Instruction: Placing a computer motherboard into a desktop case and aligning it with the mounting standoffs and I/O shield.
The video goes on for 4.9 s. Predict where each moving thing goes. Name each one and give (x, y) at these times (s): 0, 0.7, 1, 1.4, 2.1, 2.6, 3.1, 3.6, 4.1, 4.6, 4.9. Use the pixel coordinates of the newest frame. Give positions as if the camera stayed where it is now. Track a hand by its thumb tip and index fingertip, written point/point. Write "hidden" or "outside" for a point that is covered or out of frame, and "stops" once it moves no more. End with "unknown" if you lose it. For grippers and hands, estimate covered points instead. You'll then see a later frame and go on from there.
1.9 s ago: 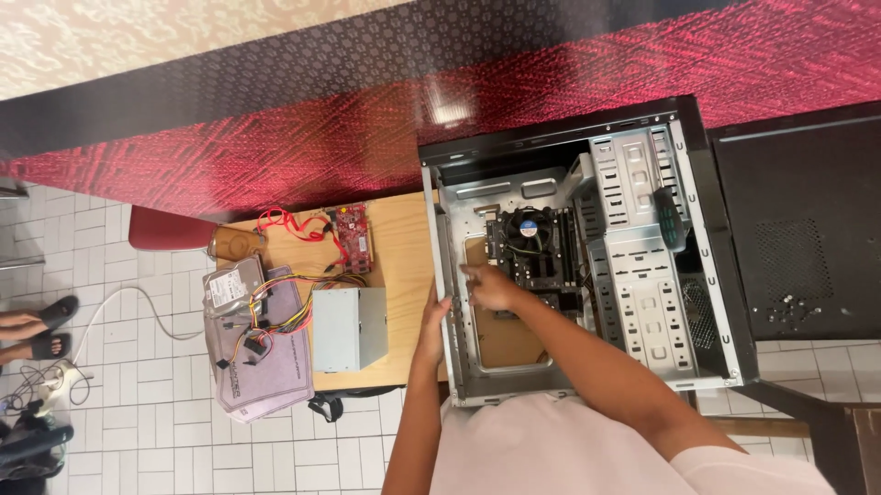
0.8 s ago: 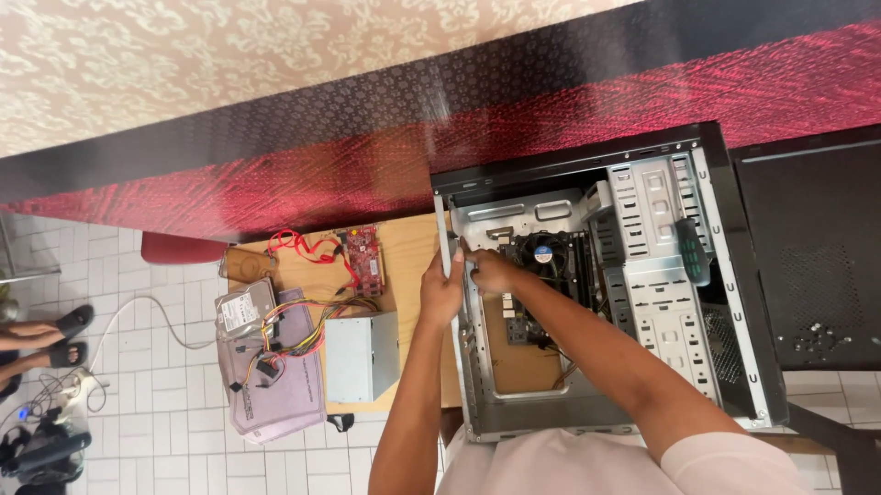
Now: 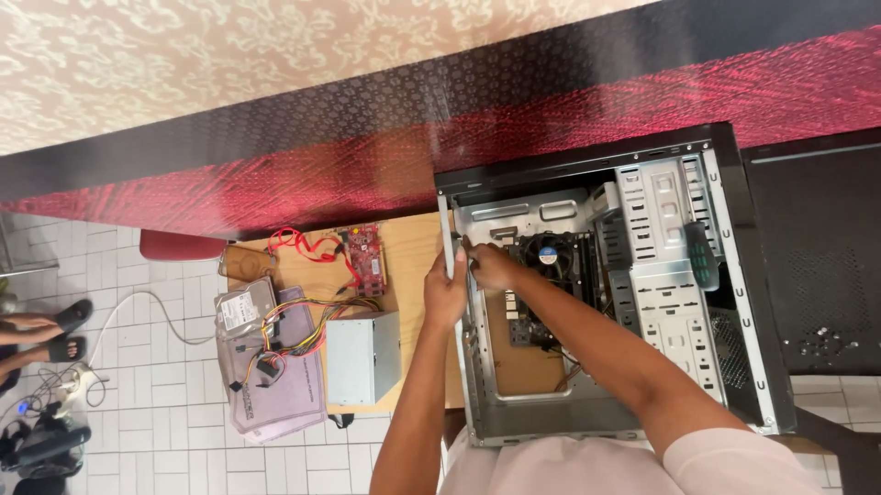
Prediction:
left hand: (463, 251)/(455, 240) (459, 267)/(465, 272) (457, 270)/(457, 265) (456, 267)/(466, 274) (452, 269)/(458, 266) (449, 263)/(454, 262) (449, 264)/(452, 259) (451, 265)/(451, 259) (454, 270)/(454, 265) (452, 265)/(453, 261) (447, 260)/(447, 252)
right hand: (469, 271)/(465, 276) (472, 292)/(464, 286) (478, 286)/(471, 280) (473, 292)/(472, 283) (483, 307)/(468, 286) (485, 321)/(474, 301) (490, 351)/(470, 316) (481, 293)/(472, 244) (486, 276)/(469, 256) (483, 338)/(474, 303) (488, 358)/(468, 327)

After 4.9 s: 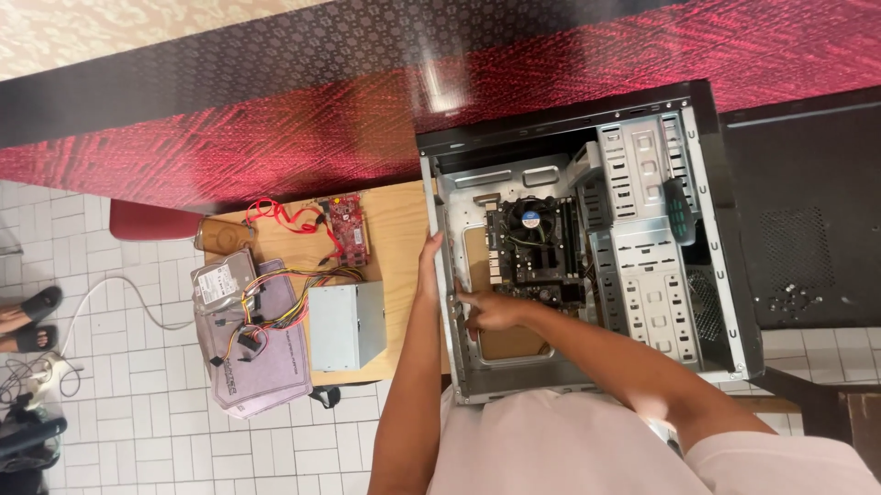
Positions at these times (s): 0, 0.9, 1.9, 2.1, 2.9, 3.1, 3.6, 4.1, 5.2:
right hand: (473, 322)/(453, 293) (473, 321)/(454, 285) (471, 286)/(451, 241) (462, 278)/(449, 246) (473, 246)/(462, 212) (465, 234)/(461, 213) (457, 221)/(451, 224) (459, 222)/(452, 219) (463, 256)/(460, 245)

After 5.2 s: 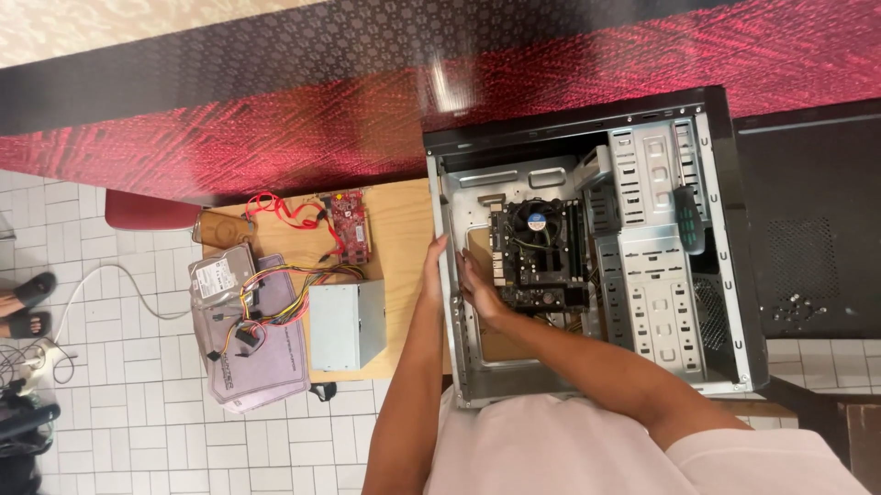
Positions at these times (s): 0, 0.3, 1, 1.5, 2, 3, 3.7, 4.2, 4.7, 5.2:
right hand: (470, 259)/(466, 247) (473, 256)/(467, 247) (481, 245)/(467, 240) (469, 246)/(462, 239) (472, 200)/(460, 201) (474, 214)/(460, 227) (473, 267)/(460, 282) (475, 273)/(463, 288) (472, 273)/(464, 293) (454, 281)/(463, 319)

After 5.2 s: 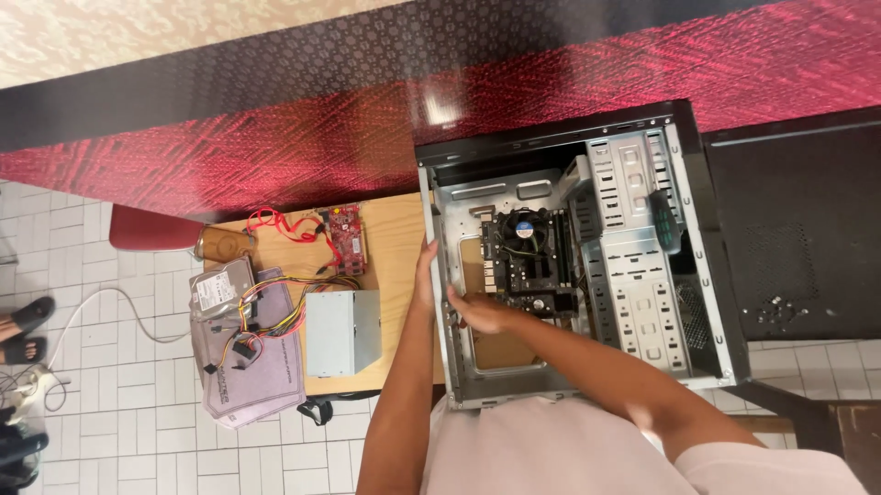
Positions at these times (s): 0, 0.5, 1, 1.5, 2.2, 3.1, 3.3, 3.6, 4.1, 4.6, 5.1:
left hand: (431, 241)/(424, 228) (461, 283)/(453, 289) (453, 289)/(453, 289) (451, 287)/(440, 280) (456, 286)/(440, 277) stops
right hand: (443, 280)/(454, 320) (457, 263)/(457, 294) (451, 270)/(458, 309) (498, 230)/(499, 225) (509, 262)/(521, 209) (521, 259)/(520, 207) (522, 256)/(535, 202) (526, 264)/(561, 208) (522, 266)/(561, 207) (525, 270)/(559, 208) (525, 257)/(564, 207)

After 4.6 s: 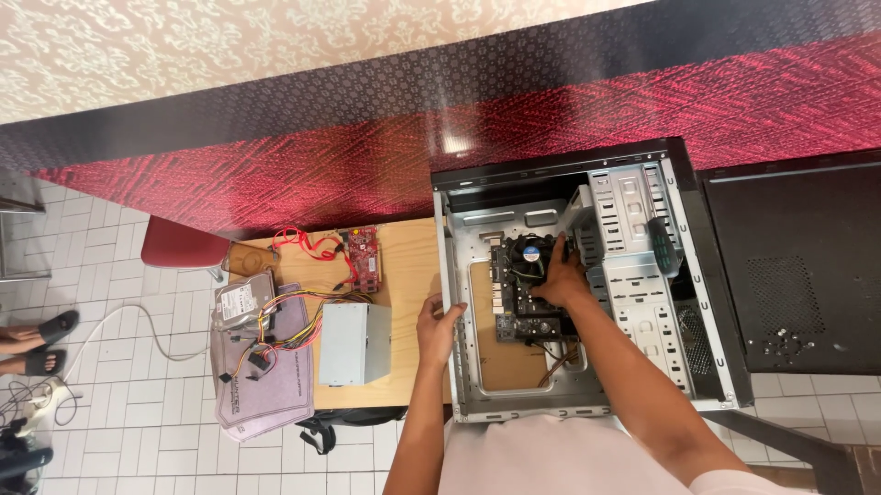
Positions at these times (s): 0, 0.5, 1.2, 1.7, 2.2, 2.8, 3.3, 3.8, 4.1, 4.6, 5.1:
black motherboard with CPU fan: (537, 286) (533, 284) (525, 282) (512, 282) (511, 285) (509, 284) (513, 279) (504, 282) (503, 285) stops
right hand: (531, 295)/(564, 237) (530, 283)/(568, 237) (521, 287)/(562, 235) (506, 288)/(549, 239) (520, 280)/(558, 241) (532, 263)/(549, 262) (528, 251)/(544, 252) (526, 251)/(536, 258) stops

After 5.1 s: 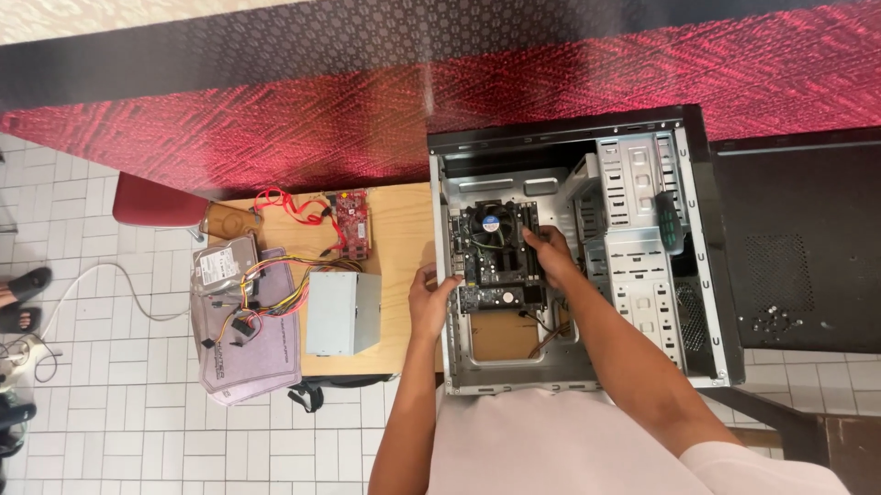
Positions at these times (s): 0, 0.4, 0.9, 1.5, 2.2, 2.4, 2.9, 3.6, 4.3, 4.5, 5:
right hand: (526, 227)/(534, 232) (526, 234)/(537, 244) (530, 235)/(538, 254) (529, 231)/(535, 250) (526, 233)/(531, 252) (528, 232)/(531, 248) (520, 249)/(536, 246) (524, 252)/(536, 251) (526, 265)/(547, 266) (526, 263)/(545, 263) (525, 258)/(543, 247)

